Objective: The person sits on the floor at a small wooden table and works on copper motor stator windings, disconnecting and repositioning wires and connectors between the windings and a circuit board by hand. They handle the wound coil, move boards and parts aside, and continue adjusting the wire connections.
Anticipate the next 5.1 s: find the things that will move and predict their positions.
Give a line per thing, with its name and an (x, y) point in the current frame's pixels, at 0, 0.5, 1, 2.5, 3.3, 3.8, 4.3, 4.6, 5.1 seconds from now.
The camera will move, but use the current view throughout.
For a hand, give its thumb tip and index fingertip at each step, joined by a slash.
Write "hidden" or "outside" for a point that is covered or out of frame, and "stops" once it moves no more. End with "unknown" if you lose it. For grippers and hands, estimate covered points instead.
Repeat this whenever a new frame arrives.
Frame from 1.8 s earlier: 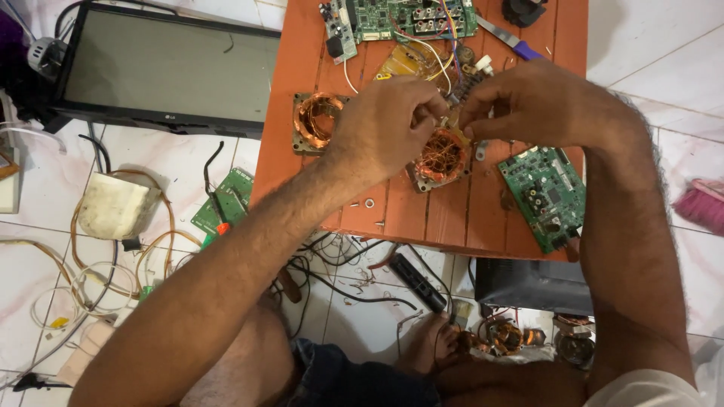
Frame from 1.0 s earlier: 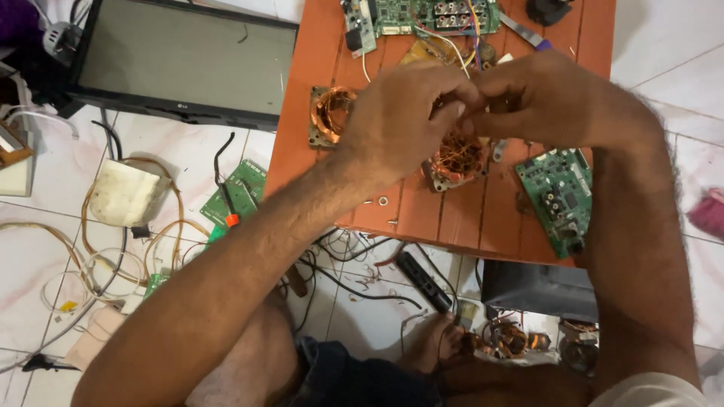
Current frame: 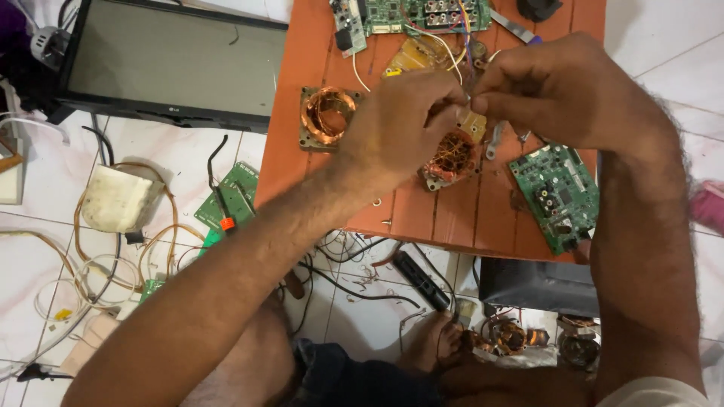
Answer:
left hand: (454, 114)/(453, 105) (434, 115)/(444, 113) (430, 128)/(439, 126) (434, 125)/(438, 125) (436, 135)/(447, 132) (442, 126)/(455, 125) (452, 129)/(457, 128) (458, 129)/(459, 126) (466, 128)/(462, 131)
right hand: (488, 108)/(492, 113) (506, 93)/(506, 92) (504, 102)/(503, 95) (504, 107)/(500, 101) (505, 107)/(499, 99) (507, 111)/(501, 100) (508, 132)/(500, 122) (506, 154)/(498, 141) (498, 162)/(502, 147)

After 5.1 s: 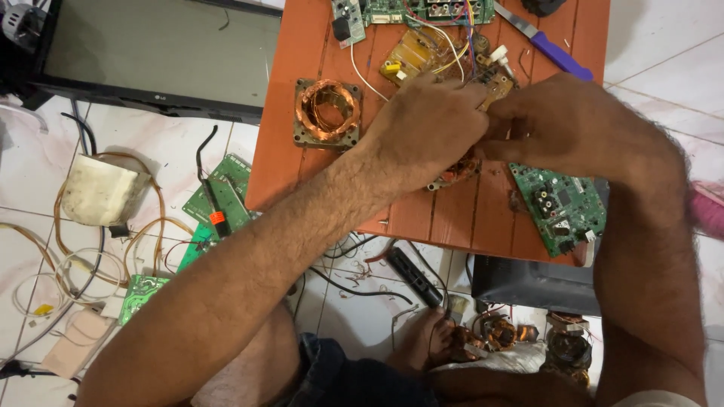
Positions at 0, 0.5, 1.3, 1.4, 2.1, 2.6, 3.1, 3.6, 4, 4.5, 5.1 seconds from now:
copper-wound motor stator with loose wires: (457, 167) (457, 167) (457, 167) (457, 167) (457, 167) (457, 167) (457, 167) (457, 167) (457, 158) (480, 145) (500, 147)
left hand: (463, 122)/(459, 125) (453, 121)/(467, 117) (457, 158)/(469, 132) (455, 143)/(467, 129) (432, 126)/(456, 121) (440, 131)/(464, 127) (442, 130)/(456, 137) (451, 181)/(478, 120) (446, 172)/(468, 110) (457, 168)/(470, 123) (458, 168)/(481, 125)
right hand: (496, 157)/(500, 142) (505, 161)/(503, 148) (506, 158)/(500, 154) (514, 159)/(506, 158) (634, 182)/(640, 197) (675, 187)/(665, 205) (657, 249)/(684, 253) (658, 262)/(699, 279) (651, 258)/(644, 263) (709, 279)/(688, 286) (631, 207)/(618, 203)

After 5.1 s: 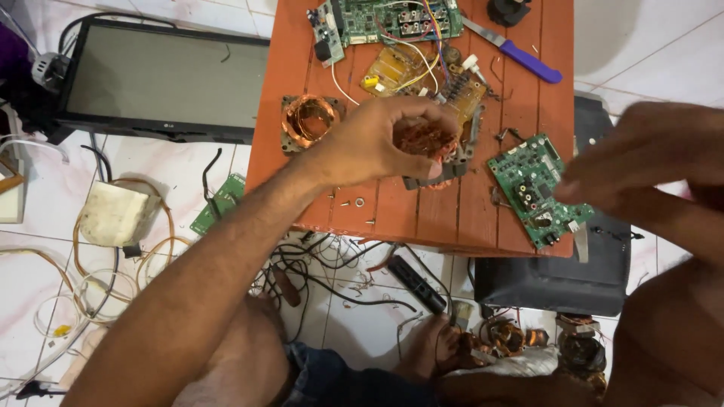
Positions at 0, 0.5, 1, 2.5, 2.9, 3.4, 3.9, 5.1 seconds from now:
copper-wound motor stator with loose wires: (429, 145) (436, 166) (424, 157) (440, 151) (439, 152) (435, 156) (434, 156) (432, 168)
left hand: (433, 175)/(452, 134) (430, 190)/(452, 153) (448, 181)/(454, 148) (429, 182)/(437, 125) (423, 185)/(435, 127) (423, 190)/(433, 130) (426, 190)/(432, 129) (430, 200)/(435, 139)
right hand: (592, 199)/(576, 195) (512, 175)/(476, 138) (493, 163)/(470, 117) (515, 182)/(509, 174) (495, 181)/(498, 180) (493, 183)/(502, 188) (488, 182)/(485, 182) (481, 192)/(475, 182)

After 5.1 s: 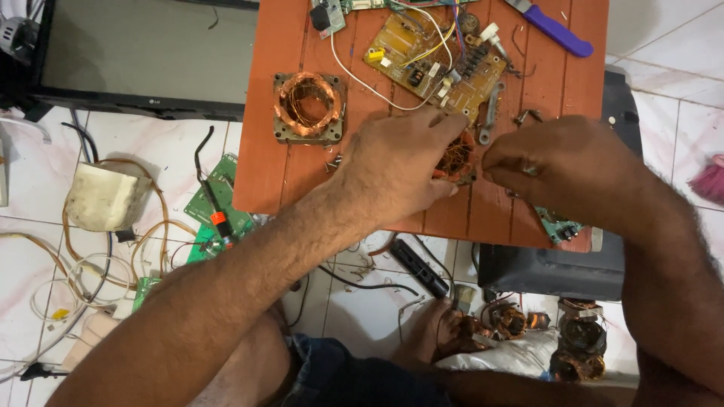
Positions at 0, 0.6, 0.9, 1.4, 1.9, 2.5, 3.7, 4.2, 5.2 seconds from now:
copper-wound motor stator with loose wires: (454, 158) (456, 161) (458, 162) (454, 160) (452, 158) (452, 160) hidden hidden (467, 164)
left hand: (444, 187)/(453, 120) (443, 187)/(452, 124) (444, 187)/(451, 126) (441, 197)/(460, 117) (436, 198)/(457, 119) (436, 201)/(458, 120) (483, 170)/(491, 156) (472, 153)/(467, 152) (465, 144)/(463, 141)
right hand: (502, 180)/(495, 169) (495, 189)/(488, 180) (494, 177)/(491, 174) (490, 179)/(492, 172) (492, 185)/(491, 181) (490, 185)/(493, 177) (527, 181)/(521, 170) (510, 173)/(508, 162) (513, 182)/(516, 179)

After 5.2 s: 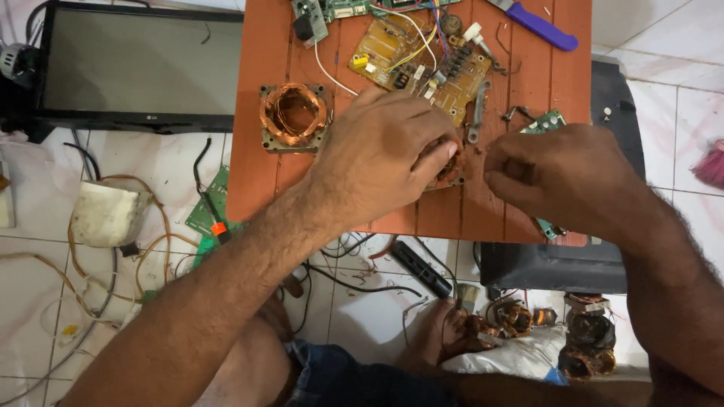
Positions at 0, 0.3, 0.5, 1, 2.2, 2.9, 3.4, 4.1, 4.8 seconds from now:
left hand: (444, 147)/(443, 144) (442, 146)/(441, 141) (439, 148)/(439, 143) (425, 157)/(431, 144) (424, 164)/(421, 166) (421, 164)/(419, 167) (420, 164)/(420, 168) (419, 162)/(417, 174) (438, 180)/(441, 171)
right hand: (500, 181)/(503, 178) (494, 180)/(499, 179) (487, 186)/(488, 183) (475, 183)/(482, 192) (479, 182)/(469, 180) (479, 184)/(476, 179) (475, 182)/(479, 178) (485, 179)/(476, 171) (477, 180)/(474, 174)

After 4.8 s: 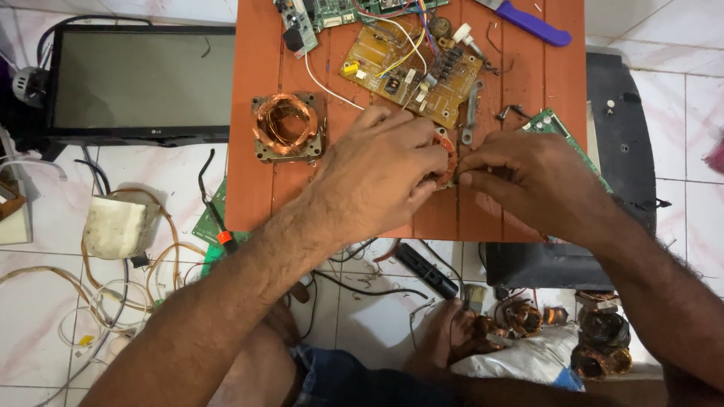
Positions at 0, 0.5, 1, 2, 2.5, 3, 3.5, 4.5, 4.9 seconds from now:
copper-wound motor stator with loose wires: (442, 158) (444, 159) (428, 161) (424, 153) (428, 153) (426, 155) stops
left hand: (431, 182)/(433, 173) (429, 170)/(428, 166) (401, 99)/(400, 92) (408, 170)/(413, 124) (408, 156)/(410, 128) (401, 132)/(401, 138) (390, 148)/(397, 136) (386, 153)/(389, 147) (392, 159)/(391, 149)
right hand: (471, 180)/(468, 175) (469, 182)/(469, 179) (451, 144)/(440, 118) outside (303, 10)/(288, 16) outside/(348, 29) (482, 77)/(476, 66) (464, 125)/(459, 126) (465, 135)/(456, 132)

